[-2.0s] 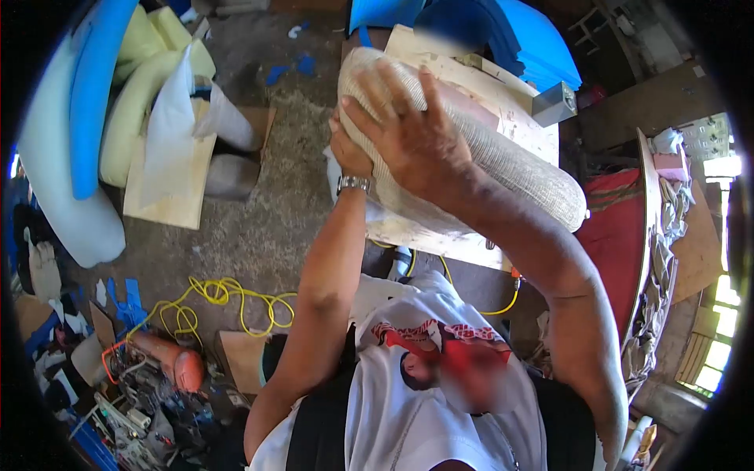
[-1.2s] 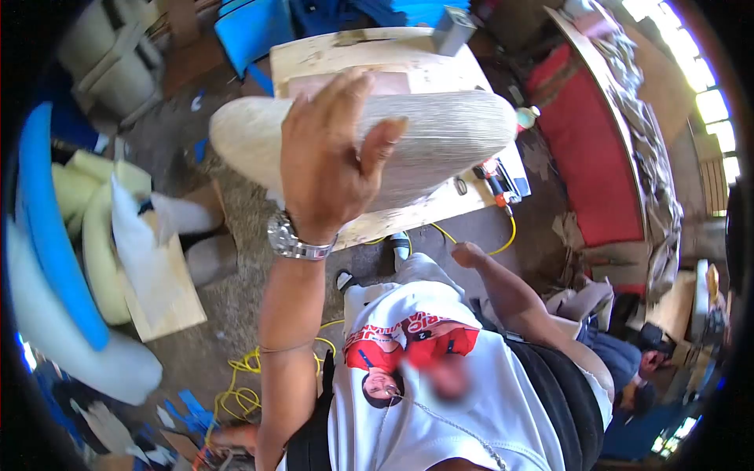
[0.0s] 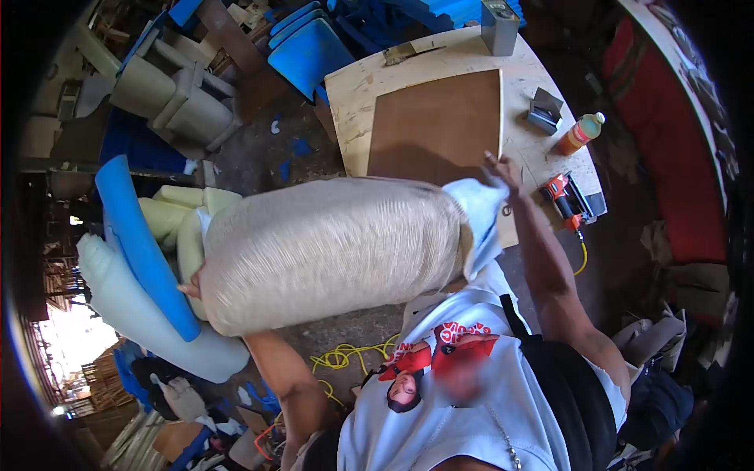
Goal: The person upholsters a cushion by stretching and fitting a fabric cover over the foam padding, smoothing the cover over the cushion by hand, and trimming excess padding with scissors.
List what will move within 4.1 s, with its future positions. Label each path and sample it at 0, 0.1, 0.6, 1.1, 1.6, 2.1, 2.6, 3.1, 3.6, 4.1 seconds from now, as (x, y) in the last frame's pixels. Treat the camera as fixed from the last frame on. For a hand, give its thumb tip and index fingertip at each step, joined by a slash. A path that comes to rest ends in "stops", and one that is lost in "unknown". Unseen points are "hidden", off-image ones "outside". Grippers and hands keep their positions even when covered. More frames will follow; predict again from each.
beige fabric-covered chair cushion on plywood frame: (342, 250) (342, 222) (369, 126) (360, 120) (361, 124) (367, 140) (376, 146) (363, 157) stops
metal scissors: (507, 210) (507, 210) (507, 210) (507, 210) (507, 210) (507, 210) (507, 210) (507, 210) (507, 210) (517, 185)
left hand: (194, 271)/(205, 257) (194, 246)/(202, 233) (323, 168)/(299, 155) (352, 219)/(337, 211) (346, 216)/(341, 211) (381, 255)/(378, 250) (448, 260)/(446, 250) (385, 326)/(384, 327) (416, 376)/(414, 377) (475, 296)/(459, 289)
right hand: (487, 151)/(485, 155) (511, 142)/(504, 141) (464, 81)/(476, 104) (452, 126)/(466, 109) (395, 209)/(372, 168) (403, 208)/(377, 156) (410, 191)/(388, 141) (529, 240)/(530, 235) (510, 214)/(521, 210) (517, 209)/(519, 206)

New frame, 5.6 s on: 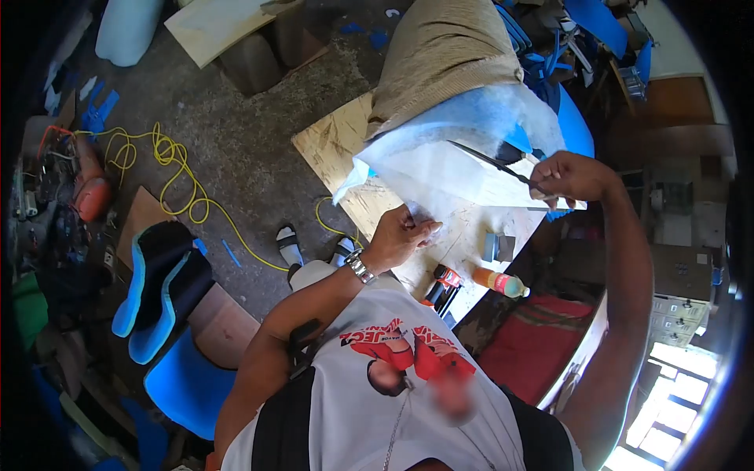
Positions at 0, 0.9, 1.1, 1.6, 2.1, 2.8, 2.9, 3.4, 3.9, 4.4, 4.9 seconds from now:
metal scissors: (501, 167) (437, 160) (416, 160) (417, 175) (404, 172) (389, 182) (387, 181) (387, 184) (371, 187) (363, 190) (369, 201)
strip of white batting: (418, 188) (381, 198) (387, 198) (369, 180) (369, 179) (366, 206) (366, 207) (365, 214) (365, 229) (353, 234) (334, 265)
left hand: (435, 225)/(432, 223) (418, 269)/(411, 257) (413, 275)/(405, 264) (383, 175)/(386, 184) (399, 190)/(399, 204) (405, 241)/(401, 249) (402, 243)/(398, 252) (385, 251)/(382, 258) (378, 272)/(374, 278) (361, 292)/(354, 292) (336, 304)/(332, 302)
right hand: (534, 186)/(539, 196) (453, 170)/(480, 179) (431, 174)/(457, 184) (431, 193)/(448, 196) (418, 187)/(445, 195) (398, 195)/(423, 199) (394, 196)/(422, 200) (390, 197)/(420, 206) (372, 201)/(401, 210) (360, 205)/(391, 216) (368, 224)/(381, 225)

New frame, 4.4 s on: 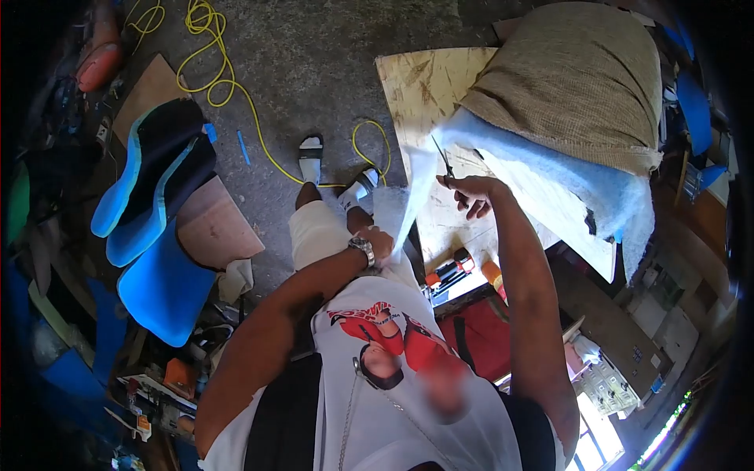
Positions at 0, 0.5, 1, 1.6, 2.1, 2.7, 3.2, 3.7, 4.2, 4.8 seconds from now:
beige fabric-covered chair cushion on plywood frame: (565, 118) (565, 118) (565, 118) (565, 118) (607, 134) (595, 104) (578, 96) (571, 89) (576, 96) (596, 106)
metal scissors: (447, 165) (437, 169) (458, 203) (478, 237) stops
strip of white batting: (410, 200) (378, 229) (219, 111) (266, 93) stops
left hand: (390, 258)/(381, 254) (361, 265)/(356, 259) (188, 130)/(179, 144) (398, 162)/(391, 137) (640, 155)/(632, 132) (629, 235)/(630, 228) (524, 135)/(550, 116) (522, 144)/(520, 122) (489, 216)/(487, 196) (625, 258)/(620, 239)
right hand: (438, 180)/(459, 203) (426, 192)/(437, 197) (432, 239)/(434, 244) (477, 234)/(478, 231) (636, 289)/(642, 291) (633, 253)/(628, 245) (632, 249)/(626, 242) (629, 243)/(624, 240) (631, 246)/(624, 242) (628, 250)/(623, 246)

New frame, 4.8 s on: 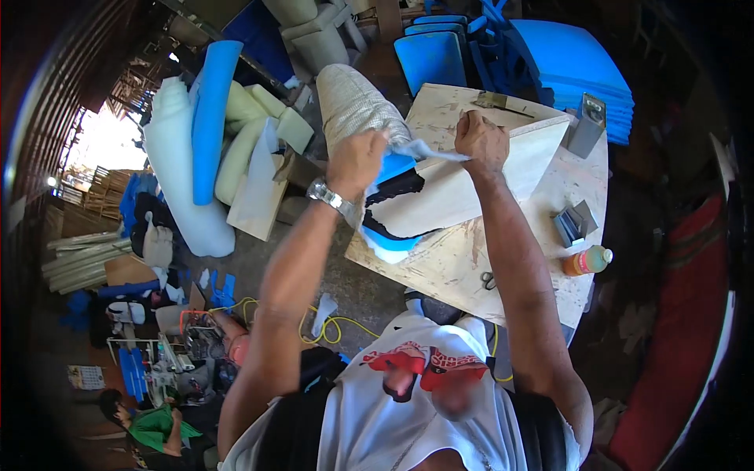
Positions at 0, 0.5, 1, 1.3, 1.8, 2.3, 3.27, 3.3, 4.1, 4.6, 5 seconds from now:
beige fabric-covered chair cushion on plywood frame: (377, 135) (380, 155) (383, 157) (380, 150) (403, 161) (377, 143) (392, 157) (387, 154) (360, 119) (365, 128) (369, 138)
left hand: (409, 157)/(396, 164) (383, 249)/(368, 249) (297, 190)/(295, 188) (279, 114)/(286, 109) (326, 93)/(329, 85) (380, 209)/(398, 176) (320, 68)/(334, 73) (323, 68)/(337, 74) (320, 71)/(339, 66) (350, 123)/(383, 99) (343, 109)/(358, 82)
right hand: (467, 116)/(470, 121) (474, 111)/(477, 105) (362, 239)/(367, 238) (351, 218)/(356, 226) (371, 233)/(372, 236) (425, 244)/(430, 244) (484, 189)/(476, 196) (484, 189)/(480, 198) (483, 231)/(489, 239) (472, 221)/(478, 228) (474, 218)/(482, 225)

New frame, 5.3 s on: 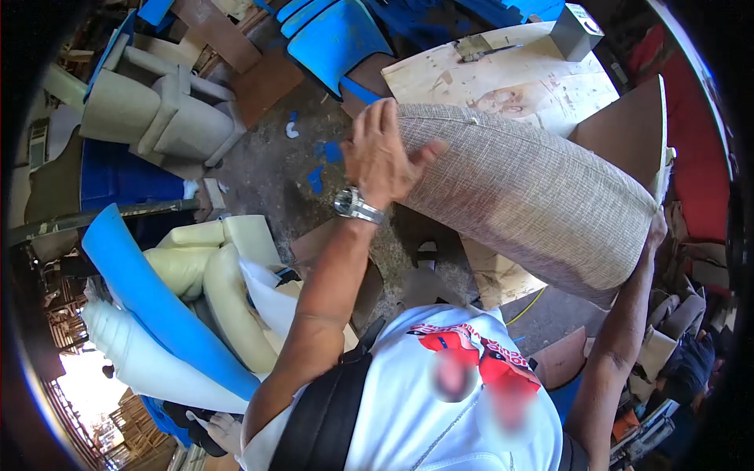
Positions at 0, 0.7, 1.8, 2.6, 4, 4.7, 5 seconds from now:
beige fabric-covered chair cushion on plywood frame: (518, 194) (509, 207) (509, 178) (559, 216) (557, 213) (543, 211) (542, 223)
metal scissors: (618, 227) (618, 227) (618, 227) (618, 227) (609, 233) (627, 168) (543, 167)
left hand: (443, 145)/(397, 103) (388, 184)/(387, 179) (634, 273)/(646, 215) (639, 258)/(656, 226) (473, 120)/(453, 103) (472, 111)/(453, 111) (476, 113)/(459, 112)
right hand: (654, 213)/(648, 209) (660, 234)/(654, 230) (646, 199)/(641, 200) (589, 260)/(587, 255) (608, 243)/(607, 244) (650, 230)/(650, 218) (574, 221)/(585, 203)

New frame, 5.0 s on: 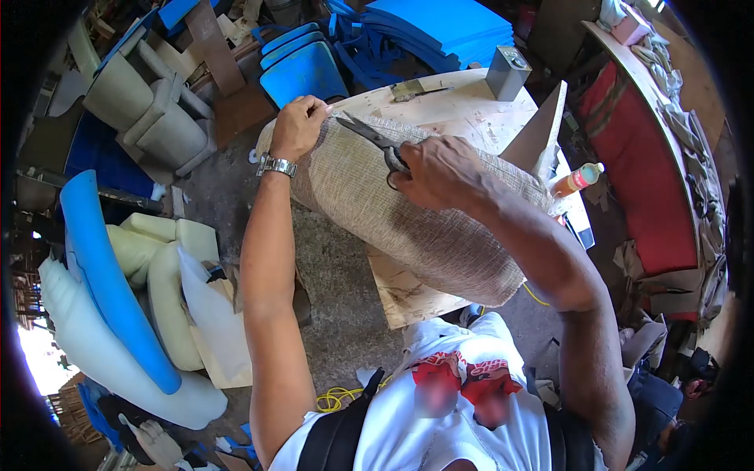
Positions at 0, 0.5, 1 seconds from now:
beige fabric-covered chair cushion on plywood frame: (412, 212) (413, 209) (426, 199)
metal scissors: (379, 141) (370, 137) (615, 226)
left hand: (330, 108)/(323, 110) (328, 108)/(323, 110) (281, 261)/(278, 259)
right hand: (402, 177)/(421, 166) (397, 162)/(404, 153) (586, 243)/(585, 241)

